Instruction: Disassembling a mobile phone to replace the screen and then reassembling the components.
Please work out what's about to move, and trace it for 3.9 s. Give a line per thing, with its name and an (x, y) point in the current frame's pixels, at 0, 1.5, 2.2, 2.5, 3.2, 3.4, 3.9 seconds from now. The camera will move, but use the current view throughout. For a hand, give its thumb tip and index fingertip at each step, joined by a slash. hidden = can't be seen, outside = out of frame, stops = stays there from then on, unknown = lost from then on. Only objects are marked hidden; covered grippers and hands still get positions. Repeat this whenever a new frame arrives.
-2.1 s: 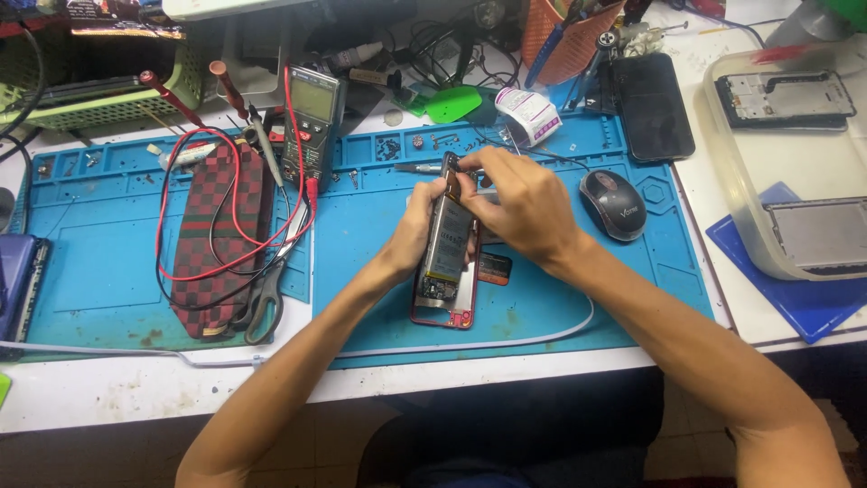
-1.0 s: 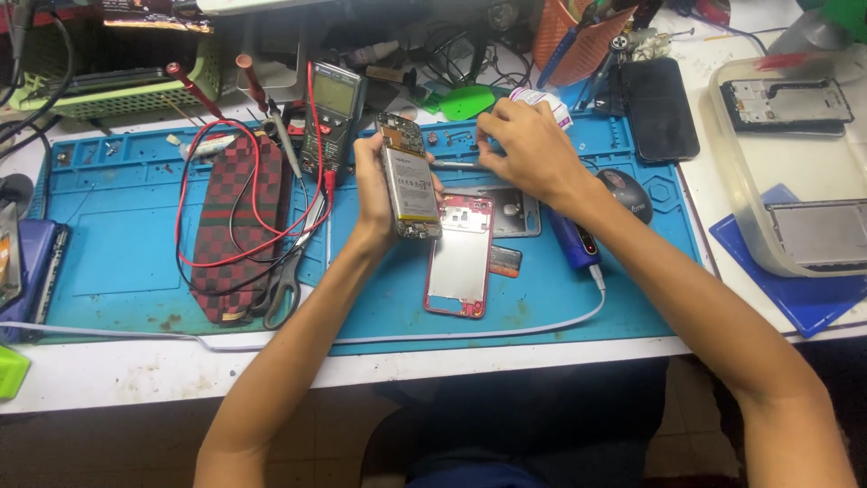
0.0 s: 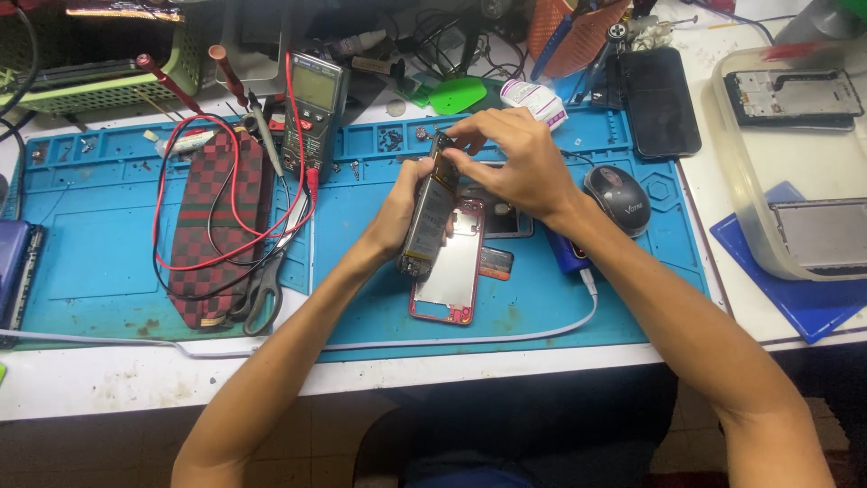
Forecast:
phone chassis with black screen: (431, 206) (420, 175) (417, 174) (419, 175) (419, 174) (418, 172) (397, 164)
silver battery with yellow edges: (428, 221) (420, 189) (417, 189) (419, 190) (420, 189) (421, 188) (429, 181)
small black motherboard with copper patch: (444, 160) (426, 126) (421, 123) (424, 124) (424, 123) (424, 122) (399, 115)
left hand: (426, 160)/(462, 202) (393, 130)/(451, 136) (389, 134)/(438, 140) (393, 133)/(450, 146) (389, 129)/(459, 154) (389, 135)/(451, 154) (370, 120)/(427, 123)
right hand: (449, 150)/(448, 134) (474, 117)/(474, 114) (454, 151)/(445, 148) (450, 149)/(450, 148) (454, 143)/(454, 147) (456, 140)/(457, 145) (439, 166)/(437, 153)

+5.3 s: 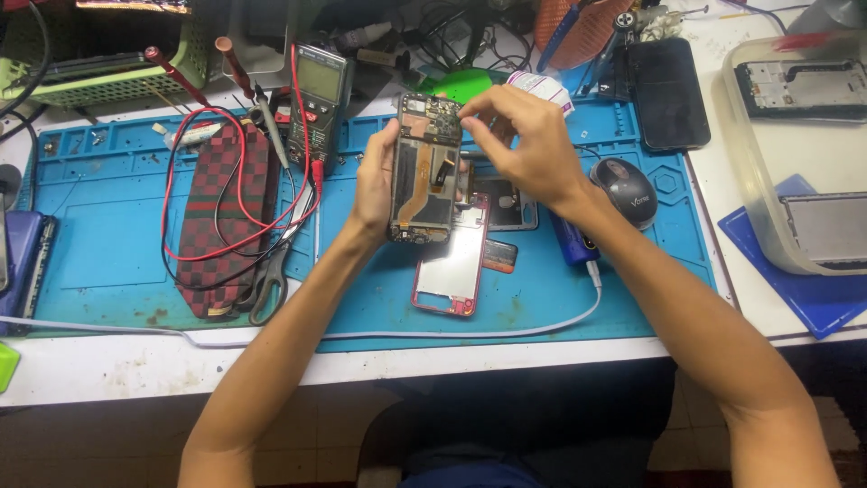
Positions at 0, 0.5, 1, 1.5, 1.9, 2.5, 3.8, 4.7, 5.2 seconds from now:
phone chassis with black screen: (425, 169) (435, 178) (431, 176) (429, 181) (430, 183) (414, 170) (392, 149) (392, 146) (356, 129)
silver battery with yellow edges: (463, 180) (463, 180) (463, 180) (463, 180) (463, 180) (463, 180) (463, 180) (463, 180) (428, 185)
small black motherboard with copper patch: (432, 122) (447, 133) (446, 128) (446, 137) (453, 138) (440, 131) (447, 187) (447, 187) (437, 182)
left hand: (394, 122)/(457, 133) (412, 131)/(458, 145) (410, 129)/(459, 143) (434, 131)/(483, 149) (429, 138)/(466, 140) (399, 119)/(445, 128) (352, 105)/(411, 109) (347, 109)/(416, 102) (319, 109)/(356, 78)
right hand: (465, 121)/(465, 123) (467, 120)/(464, 113) (478, 126)/(474, 123) (466, 137)/(465, 129) (472, 142)/(477, 134) (461, 139)/(471, 117) (487, 116)/(484, 114) (476, 110)/(468, 104) (445, 212)/(449, 161)

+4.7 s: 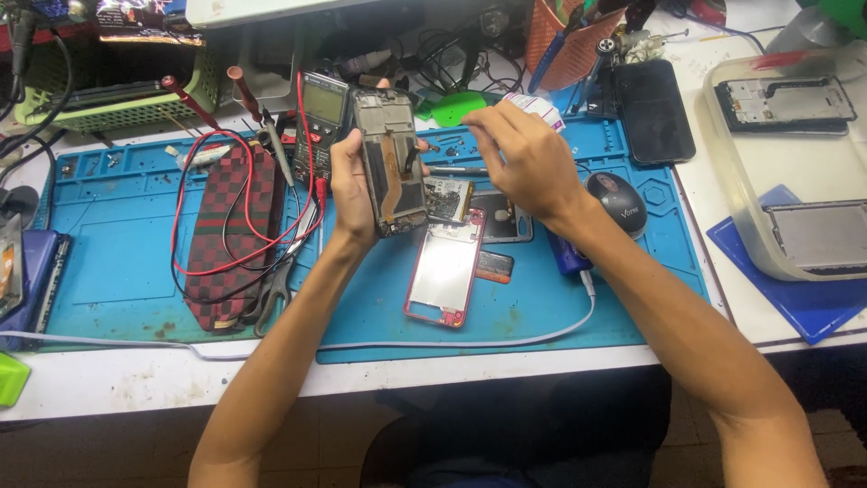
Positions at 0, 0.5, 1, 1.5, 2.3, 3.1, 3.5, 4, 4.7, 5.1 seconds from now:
phone chassis with black screen: (392, 163) (357, 147) (348, 145) (340, 142) (342, 144) (346, 146) (347, 145) (346, 146) (366, 154) (386, 162)
silver battery with yellow edges: (447, 198) (425, 198) (423, 200) (428, 274) (431, 267) (426, 280) (430, 275) (430, 273) (444, 258) (450, 264)
small black motherboard with copper patch: (444, 201) (435, 196) (434, 198) (448, 270) (449, 267) (441, 281) (441, 278) (441, 277) (452, 265) (456, 269)
left hand: (349, 129)/(413, 122) (323, 130)/(357, 100) (306, 126)/(365, 114) (293, 122)/(354, 109) (297, 121)/(361, 114) (304, 124)/(365, 118) (304, 123)/(367, 121) (305, 122)/(363, 119) (325, 127)/(380, 122) (350, 133)/(401, 127)
right hand: (471, 129)/(462, 123) (442, 225)/(446, 176) (445, 225)/(436, 176) (483, 271)/(424, 245) (477, 265)/(441, 232) (489, 262)/(401, 252) (484, 263)/(421, 247) (471, 303)/(427, 247) (464, 298)/(438, 235) (461, 301)/(440, 241)

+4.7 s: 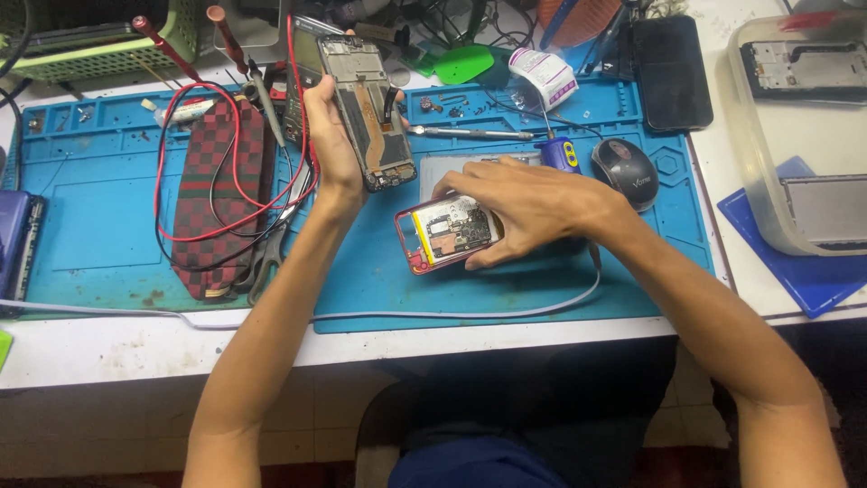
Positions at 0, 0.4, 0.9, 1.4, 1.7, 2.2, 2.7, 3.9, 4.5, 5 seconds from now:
phone chassis with black screen: (367, 113) (389, 123) (396, 126) (408, 133) (507, 126) (727, 123) (650, 120) (392, 126) (393, 131) (391, 134)
silver battery with yellow edges: (452, 228) (457, 234) (458, 229) (473, 226) (609, 191) (834, 126) (805, 138) stops
small black motherboard with copper patch: (458, 235) (462, 239) (463, 236) (479, 232) (617, 198) (837, 132) (810, 144) stops
red phone housing frame: (459, 229) (464, 234) (465, 229) (480, 228) (619, 195) (845, 129) (822, 138) stops
gray phone back cover with black patch: (470, 171) (470, 171) (470, 171) (470, 171) (470, 171) (470, 171) (470, 171) (474, 189) (481, 197) (483, 196)
left hand: (323, 80)/(383, 76) (350, 89)/(406, 84) (361, 91)/(416, 90) (375, 97)/(421, 84) (482, 75)/(534, 83) (716, 62)/(767, 76) (633, 68)/(675, 72) (380, 105)/(342, 42) (378, 106)/(339, 43) (381, 112)/(350, 49)
right hand: (470, 269)/(443, 203) (468, 272)/(445, 209) (468, 269)/(442, 203) (475, 270)/(440, 167) (614, 211)/(585, 141) (822, 87)/(838, 110) (829, 92)/(830, 93) (479, 263)/(503, 220) (431, 166)/(434, 149) (429, 149)/(444, 161)

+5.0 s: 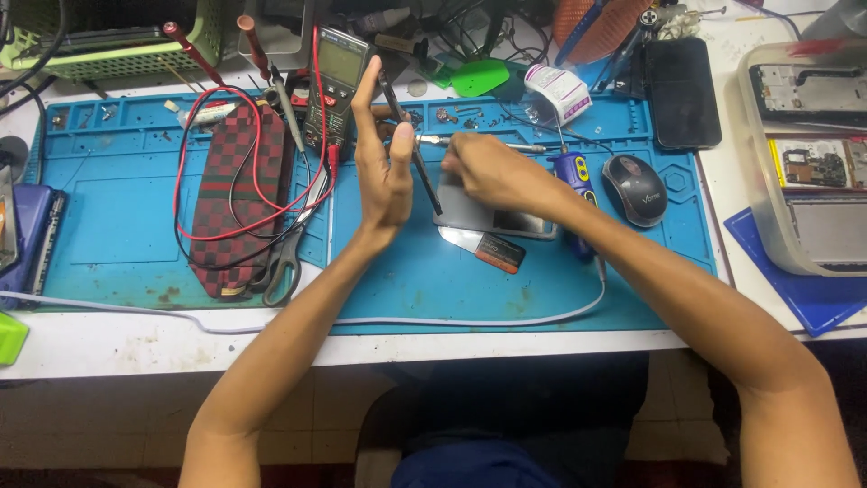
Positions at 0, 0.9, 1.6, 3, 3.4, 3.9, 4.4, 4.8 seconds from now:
phone chassis with black screen: (412, 146) (405, 140) (406, 149) (422, 156) (462, 158) (623, 163) (702, 164) (571, 153)
gray phone back cover with black patch: (494, 207) (495, 204) (494, 102) (502, 151) (539, 139) (850, 145) (826, 163) (828, 157)
left hand: (403, 126)/(376, 65) (390, 134)/(354, 64) (392, 135)/(378, 72) (408, 146)/(388, 62) (452, 142)/(423, 74) (625, 143)/(595, 61) (716, 151)/(689, 60) (573, 142)/(543, 56)
right hand: (444, 160)/(458, 173) (500, 191)/(501, 183) (505, 142)/(516, 117) (508, 129)/(483, 109) (539, 178)/(513, 105) (827, 185)/(816, 93) (821, 192)/(791, 125) (629, 131)/(628, 127)

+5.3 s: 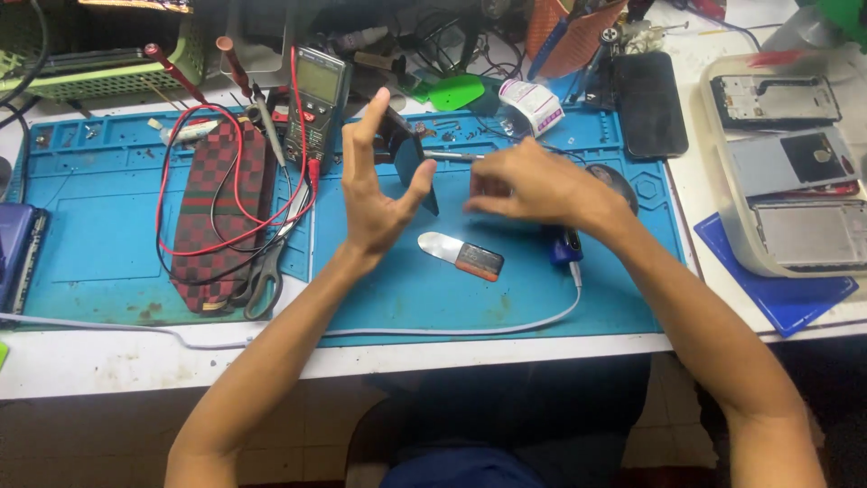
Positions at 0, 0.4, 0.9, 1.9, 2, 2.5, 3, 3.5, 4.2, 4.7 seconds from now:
phone chassis with black screen: (410, 160) (413, 159) (406, 168) (412, 169) (413, 170) (418, 170) (419, 167) (419, 169) (417, 167) (418, 180)
flat metal pry tool with black and orange handle: (461, 255) (481, 254) (468, 216) (519, 182) (516, 173) (503, 159) (500, 164) (488, 178) (491, 156) (529, 138)
left hand: (432, 162)/(384, 97) (454, 173)/(394, 105) (445, 166)/(396, 114) (443, 162)/(400, 124) (449, 159)/(401, 122) (453, 172)/(418, 124) (451, 171)/(416, 121) (422, 179)/(421, 127) (409, 167)/(414, 109) (380, 138)/(395, 113)
right hand: (468, 213)/(481, 203) (486, 271)/(472, 249) (484, 220)/(464, 203) (473, 166)/(475, 155) (470, 150)/(471, 143) (450, 145)/(459, 137) (448, 148)/(455, 136) (441, 147)/(447, 144) (443, 158)/(452, 154) (504, 135)/(487, 153)

